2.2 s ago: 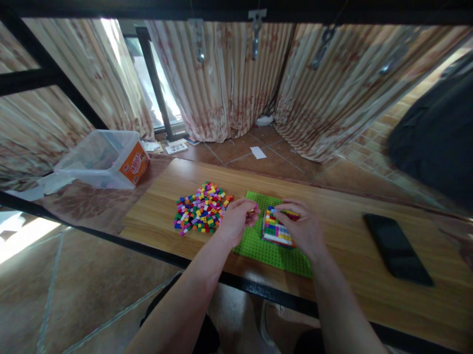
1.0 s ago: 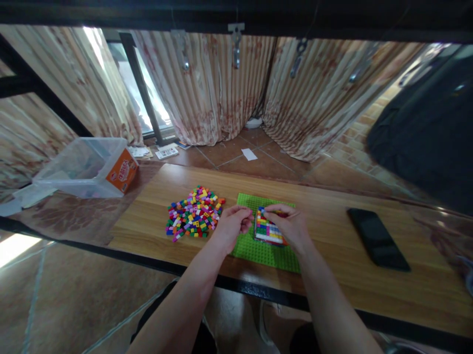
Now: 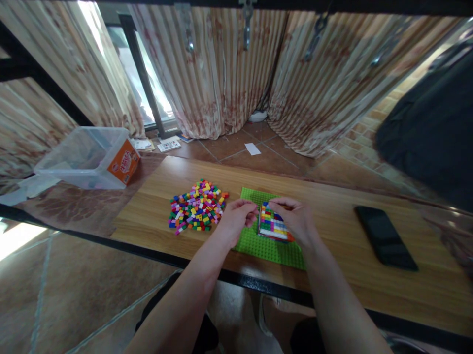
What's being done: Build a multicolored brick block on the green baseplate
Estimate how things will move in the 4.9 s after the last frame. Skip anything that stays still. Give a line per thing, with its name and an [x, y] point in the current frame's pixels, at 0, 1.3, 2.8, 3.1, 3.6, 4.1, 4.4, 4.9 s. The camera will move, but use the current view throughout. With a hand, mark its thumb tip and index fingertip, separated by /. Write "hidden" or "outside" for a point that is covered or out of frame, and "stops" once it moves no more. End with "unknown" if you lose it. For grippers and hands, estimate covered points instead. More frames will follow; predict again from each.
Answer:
left hand: [257, 207]/[256, 208] [272, 205]/[267, 215] [254, 201]/[256, 207] [251, 200]/[256, 204] [253, 202]/[258, 206] [256, 201]/[258, 205] [255, 202]/[259, 205] [251, 194]/[257, 201]
right hand: [268, 203]/[267, 204] [271, 210]/[263, 208] [278, 203]/[273, 204] [273, 203]/[268, 206] [272, 204]/[267, 207] [276, 201]/[269, 208] [272, 205]/[267, 206] [273, 204]/[267, 204]

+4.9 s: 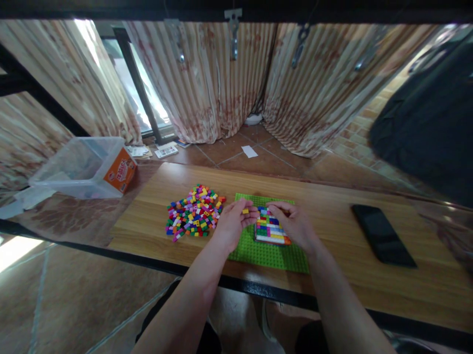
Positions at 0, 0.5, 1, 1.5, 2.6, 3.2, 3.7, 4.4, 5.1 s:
small yellow brick: [245, 211] [257, 209] [275, 211] [272, 210] hidden hidden hidden hidden hidden
left hand: [247, 197]/[253, 204] [254, 196]/[265, 200] [256, 208]/[260, 205] [265, 208]/[269, 210] [267, 208]/[269, 212] [243, 195]/[246, 204] [208, 185]/[214, 187] [203, 191]/[204, 193] [230, 200]/[231, 198]
right hand: [270, 207]/[264, 207] [258, 211]/[252, 209] [278, 212]/[273, 211] [271, 212]/[272, 209] [273, 210]/[270, 205] [301, 195]/[295, 199] [264, 203]/[259, 205] [220, 221]/[218, 225] [280, 213]/[278, 216]

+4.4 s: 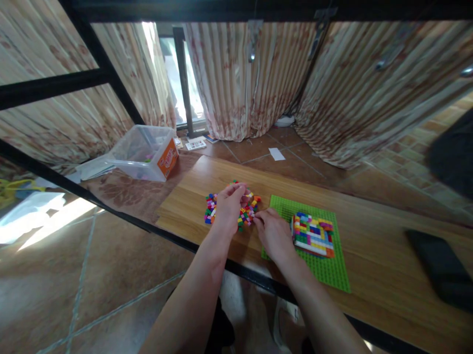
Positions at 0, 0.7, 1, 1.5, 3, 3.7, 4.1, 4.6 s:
left hand: [247, 186]/[248, 188] [273, 199]/[273, 198] [277, 202]/[278, 201] [278, 204]/[280, 204] [281, 207]/[282, 210] [311, 238]/[308, 225] [277, 210]/[279, 210] [223, 215]/[228, 209]
right hand: [255, 218]/[252, 222] [324, 221]/[319, 224] [323, 221]/[318, 224] [320, 221]/[321, 222] [336, 212]/[322, 217] [326, 209]/[315, 219] [338, 209]/[330, 212] [333, 210]/[328, 211]

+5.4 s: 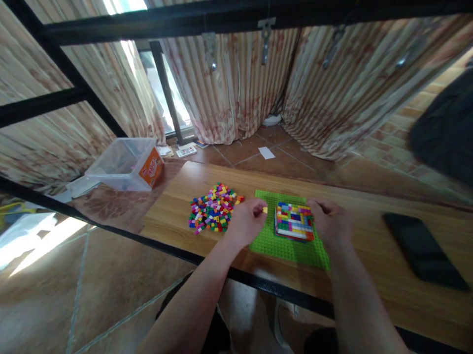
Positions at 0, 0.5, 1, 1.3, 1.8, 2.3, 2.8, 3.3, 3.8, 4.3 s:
small yellow brick: [265, 209] [276, 208] [278, 207] hidden hidden hidden hidden [282, 206] stops
left hand: [262, 214]/[269, 211] [272, 209]/[279, 207] [276, 208]/[280, 207] [281, 208]/[281, 205] [283, 208]/[282, 199] [280, 208]/[280, 196] [283, 209]/[277, 200] [282, 209]/[283, 209] [282, 209]/[282, 201] [286, 208]/[285, 201]
right hand: [310, 202]/[305, 203] [317, 203]/[311, 203] [320, 205]/[314, 205] [317, 206]/[310, 207] [311, 206]/[304, 207] stops

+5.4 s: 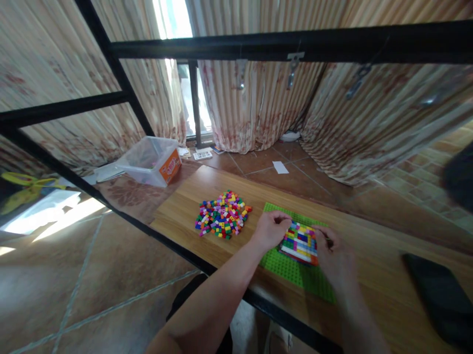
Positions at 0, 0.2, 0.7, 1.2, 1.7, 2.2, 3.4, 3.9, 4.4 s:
left hand: [289, 222]/[294, 222] [288, 222]/[293, 223] [231, 188]/[235, 194] [224, 192]/[227, 193] [250, 209]/[254, 207] [284, 242]/[289, 229] [280, 240]/[293, 230] [284, 239]/[289, 228] [276, 247]/[289, 226]
right hand: [316, 231]/[309, 230] [317, 230]/[313, 229] [242, 222]/[240, 222] [238, 218]/[235, 221] [299, 225]/[298, 227] [290, 225]/[291, 225] [292, 229]/[290, 230] [303, 228]/[300, 229] [314, 225]/[310, 226]

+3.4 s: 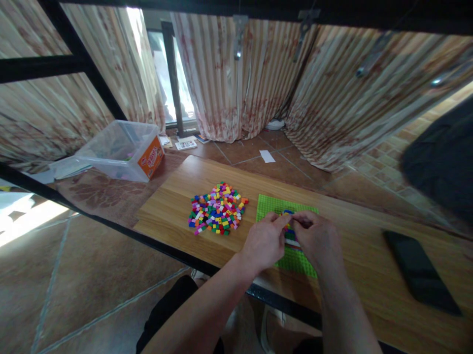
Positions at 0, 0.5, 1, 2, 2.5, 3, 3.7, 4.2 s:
small orange brick: [245, 201] [245, 201] [245, 201] [245, 201] [245, 201] [243, 201] [259, 199] [282, 210]
left hand: [281, 232]/[293, 221] [285, 231]/[289, 219] [277, 238]/[289, 217] [221, 193]/[216, 179] [221, 192]/[218, 182] [233, 197]/[234, 192] [264, 202]/[261, 203] [282, 213]/[281, 215]
right hand: [293, 219]/[289, 220] [304, 217]/[300, 219] [315, 214]/[310, 215] [245, 221]/[239, 219] [249, 208]/[246, 197] [246, 204]/[241, 202] [263, 202]/[259, 202] [283, 212]/[278, 214]

